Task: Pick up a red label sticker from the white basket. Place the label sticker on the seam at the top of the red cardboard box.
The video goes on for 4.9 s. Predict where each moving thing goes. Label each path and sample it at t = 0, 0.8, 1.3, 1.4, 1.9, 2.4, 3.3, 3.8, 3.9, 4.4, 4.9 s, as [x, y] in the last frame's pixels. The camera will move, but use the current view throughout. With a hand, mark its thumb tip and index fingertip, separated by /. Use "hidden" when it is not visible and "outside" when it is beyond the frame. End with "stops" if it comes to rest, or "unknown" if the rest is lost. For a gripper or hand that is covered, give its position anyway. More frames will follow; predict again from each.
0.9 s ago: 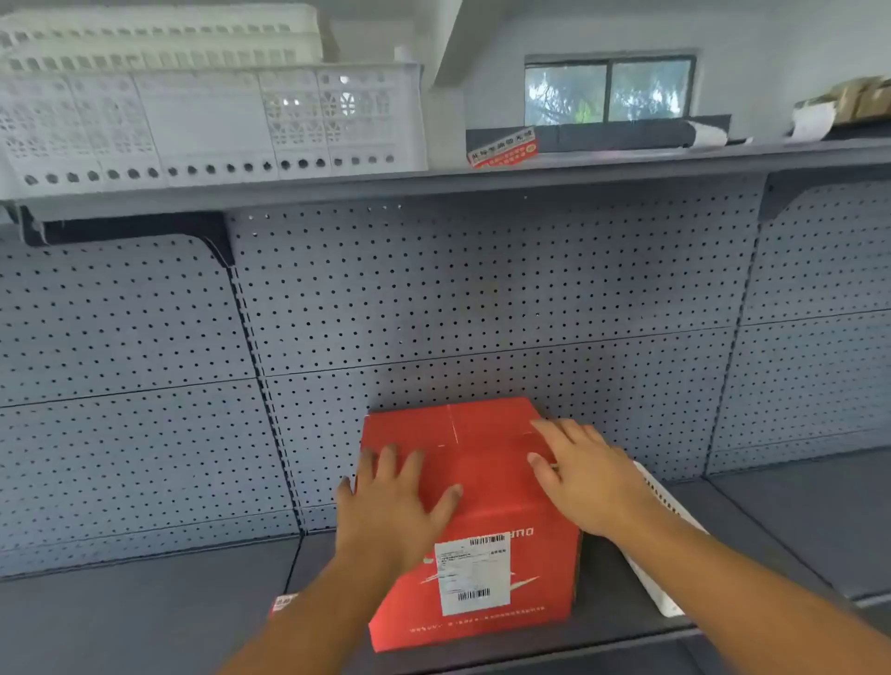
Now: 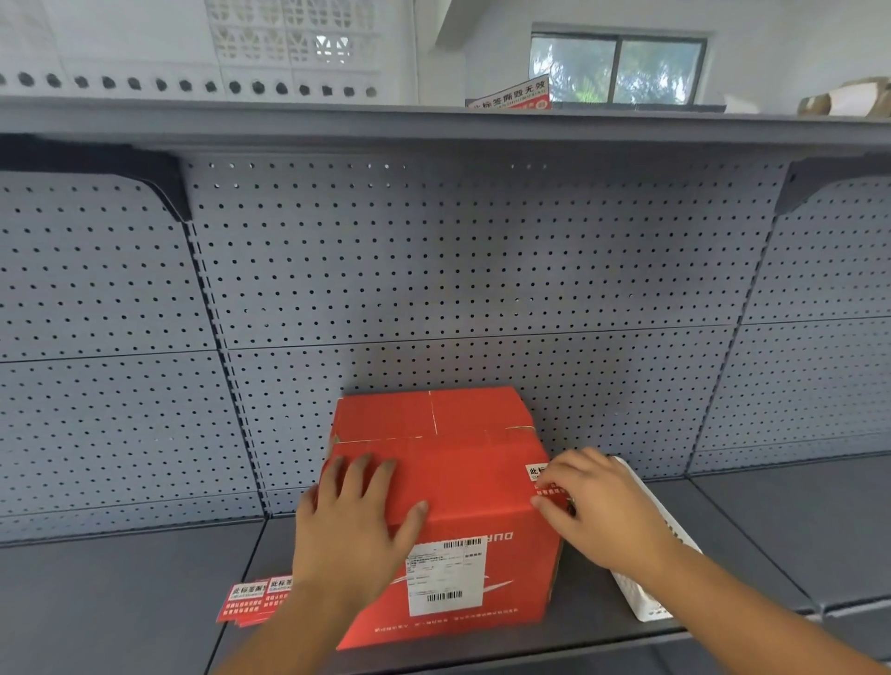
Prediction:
red and white label sticker: [544, 480] [542, 476] [563, 467] [566, 468] [584, 480] [615, 472] [459, 406] [450, 405] [448, 402] [436, 421] [437, 427]
left hand: [421, 502]/[392, 471] [420, 502]/[391, 470] [420, 502]/[391, 471] [419, 502]/[390, 472] [419, 505]/[389, 473] [419, 506]/[393, 476] [459, 410]/[463, 426] [427, 402]/[433, 413] [421, 397]/[428, 413] [413, 409]/[394, 434] [414, 414]/[402, 435]
right hand: [535, 498]/[539, 490] [555, 481]/[562, 492] [586, 473]/[595, 486] [593, 472]/[600, 485] [618, 476]/[624, 491] [627, 469]/[634, 490] [467, 422]/[478, 427] [472, 395]/[488, 417] [472, 391]/[486, 414] [459, 407]/[479, 426] [458, 416]/[473, 433]

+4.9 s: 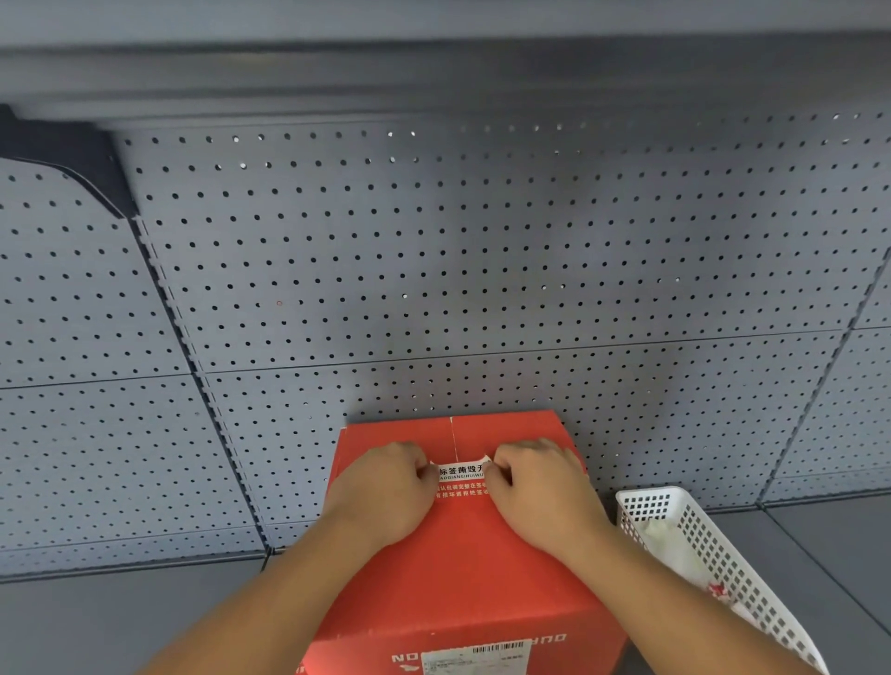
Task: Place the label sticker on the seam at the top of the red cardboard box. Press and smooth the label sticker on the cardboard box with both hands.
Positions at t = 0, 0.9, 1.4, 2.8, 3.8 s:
left hand: [431, 459]/[417, 488] [429, 472]/[439, 467] [467, 499]/[463, 445] [434, 548]/[439, 484] [447, 557]/[436, 500]
right hand: [489, 462]/[508, 486] [502, 466]/[499, 460] [476, 493]/[460, 454] [495, 543]/[492, 471] [501, 542]/[497, 488]

